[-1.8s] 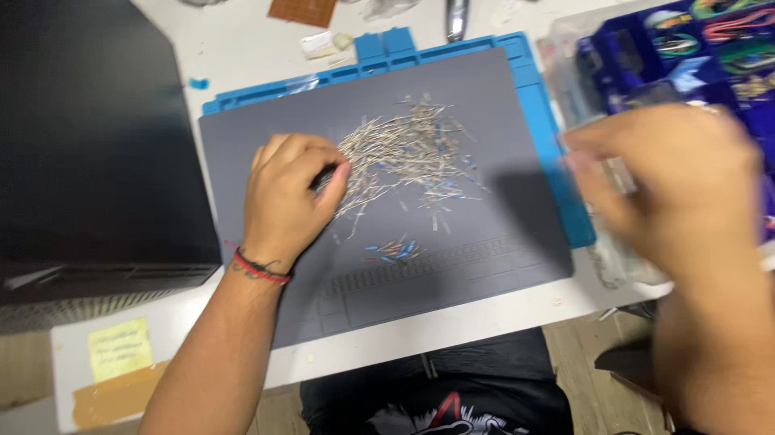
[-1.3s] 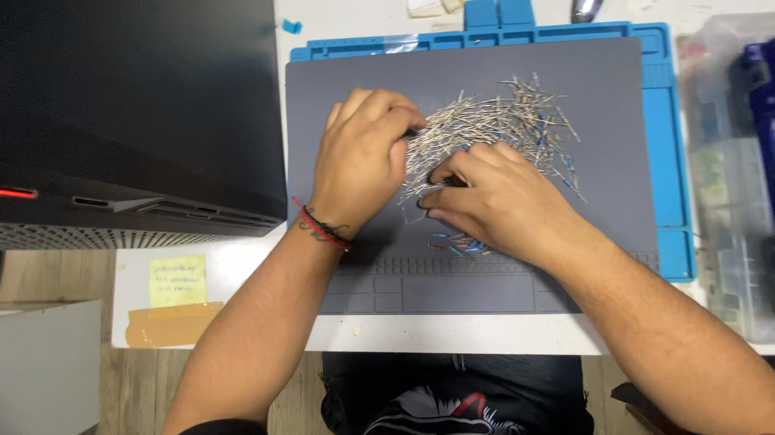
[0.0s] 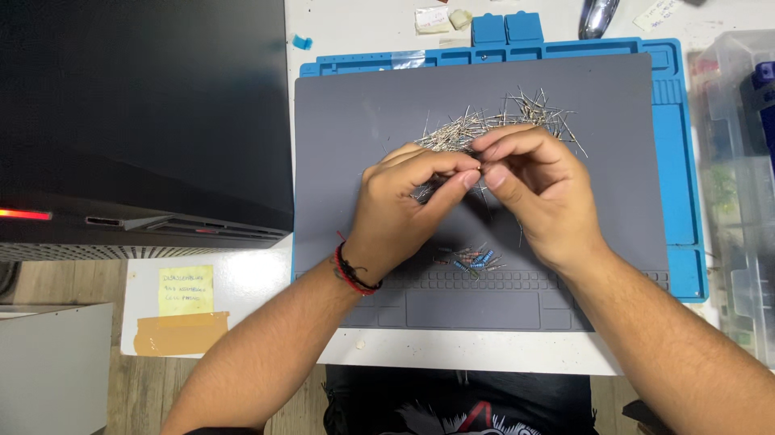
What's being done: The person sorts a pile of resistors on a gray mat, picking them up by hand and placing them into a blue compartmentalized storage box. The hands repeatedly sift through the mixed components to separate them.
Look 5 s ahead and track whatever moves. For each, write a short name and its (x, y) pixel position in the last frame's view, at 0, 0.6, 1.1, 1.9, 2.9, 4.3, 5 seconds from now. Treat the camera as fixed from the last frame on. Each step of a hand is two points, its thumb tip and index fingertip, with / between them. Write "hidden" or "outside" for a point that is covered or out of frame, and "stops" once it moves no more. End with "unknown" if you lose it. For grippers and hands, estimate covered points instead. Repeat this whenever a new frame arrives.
small resistor with thin wire leads: (480, 168) (482, 193) (483, 194) (484, 188) (486, 190) (483, 183) (485, 193)
left hand: (473, 175)/(473, 173) (478, 187)/(473, 197) (478, 189)/(473, 199) (479, 187)/(475, 190) (481, 186)/(476, 192) (477, 192)/(478, 176) (480, 199)/(486, 192)
right hand: (488, 171)/(492, 159) (483, 185)/(491, 189) (483, 186)/(495, 190) (492, 181)/(496, 185) (490, 185)/(499, 190) (483, 180)/(495, 182) (490, 185)/(500, 189)

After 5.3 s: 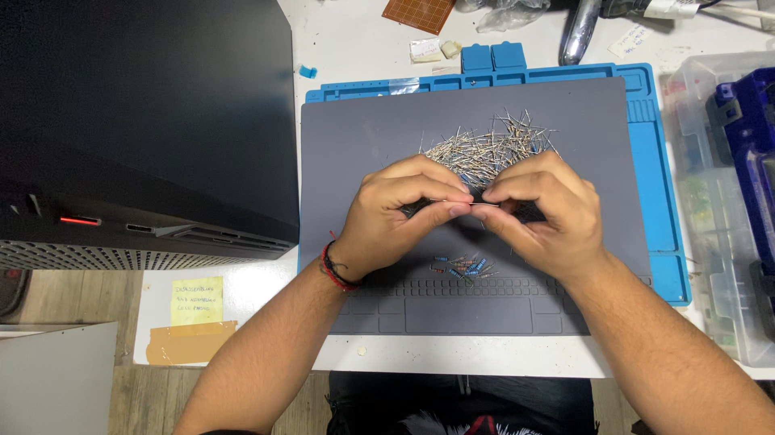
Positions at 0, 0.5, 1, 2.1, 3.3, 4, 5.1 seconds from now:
small resistor with thin wire leads: (472, 204) (474, 207) (479, 203) (510, 179) hidden hidden hidden
left hand: (467, 206)/(469, 200) (469, 212)/(471, 207) (471, 211)/(479, 202) (460, 195)/(464, 188) (408, 151)/(420, 159) (421, 178)/(421, 161) (419, 170)/(411, 183)
right hand: (474, 202)/(489, 198) (479, 204)/(488, 208) (478, 203)/(490, 201) (529, 183)/(547, 182) outside (459, 196)/(448, 170) (459, 191)/(462, 179)

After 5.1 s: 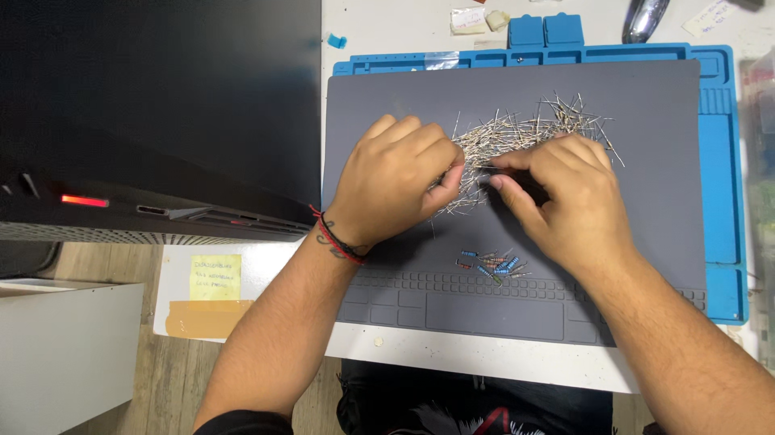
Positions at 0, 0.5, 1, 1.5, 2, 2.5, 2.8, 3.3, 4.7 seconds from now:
small resistor with thin wire leads: (494, 168) (507, 172) (504, 180) (491, 196) (489, 195) (516, 194) (723, 160) outside hidden
left hand: (453, 153)/(443, 168) (475, 162)/(469, 171) (473, 170)/(471, 180) (483, 191)/(478, 195) (477, 186)/(470, 197) (502, 190)/(492, 199) (481, 187)/(480, 195) (481, 184)/(477, 190) (444, 165)/(465, 195)
right hand: (494, 179)/(500, 166) (509, 170)/(520, 175) (509, 180)/(514, 177) (492, 194)/(506, 201) (491, 193)/(499, 200) (513, 198)/(526, 188) (751, 166)/outside outside (547, 240)/(563, 236)

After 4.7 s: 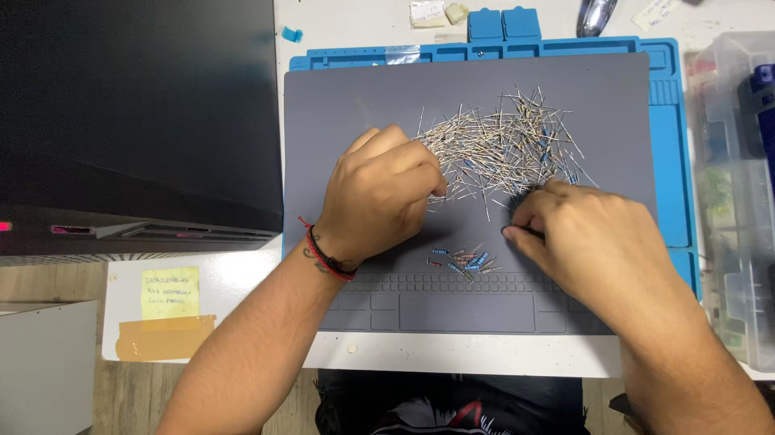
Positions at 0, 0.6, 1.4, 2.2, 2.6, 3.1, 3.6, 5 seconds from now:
small resistor with thin wire leads: (507, 225) (497, 226) (485, 181) (484, 186) (483, 190) (488, 186) stops
left hand: (407, 163)/(431, 193) (422, 170)/(443, 196) (486, 200)/(485, 174) (476, 190)/(478, 192) (481, 198)/(480, 199) (474, 190)/(477, 190) (478, 194)/(481, 192) (487, 195)/(486, 183)
right hand: (513, 234)/(528, 229) (509, 230)/(522, 234) (496, 177)/(493, 178) (491, 187)/(488, 181) (491, 191)/(491, 184) (534, 178)/(526, 169) (492, 187)/(493, 185) (496, 180)/(504, 185)

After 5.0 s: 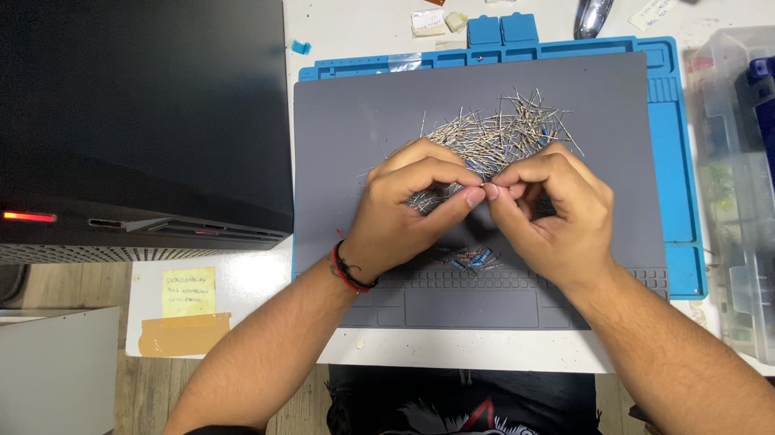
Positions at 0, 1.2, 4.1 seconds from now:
left hand: (483, 192)/(481, 181) (476, 195)/(479, 189) (449, 175)/(456, 166)
right hand: (493, 178)/(500, 182) (489, 188)/(499, 189) (579, 173)/(590, 148)

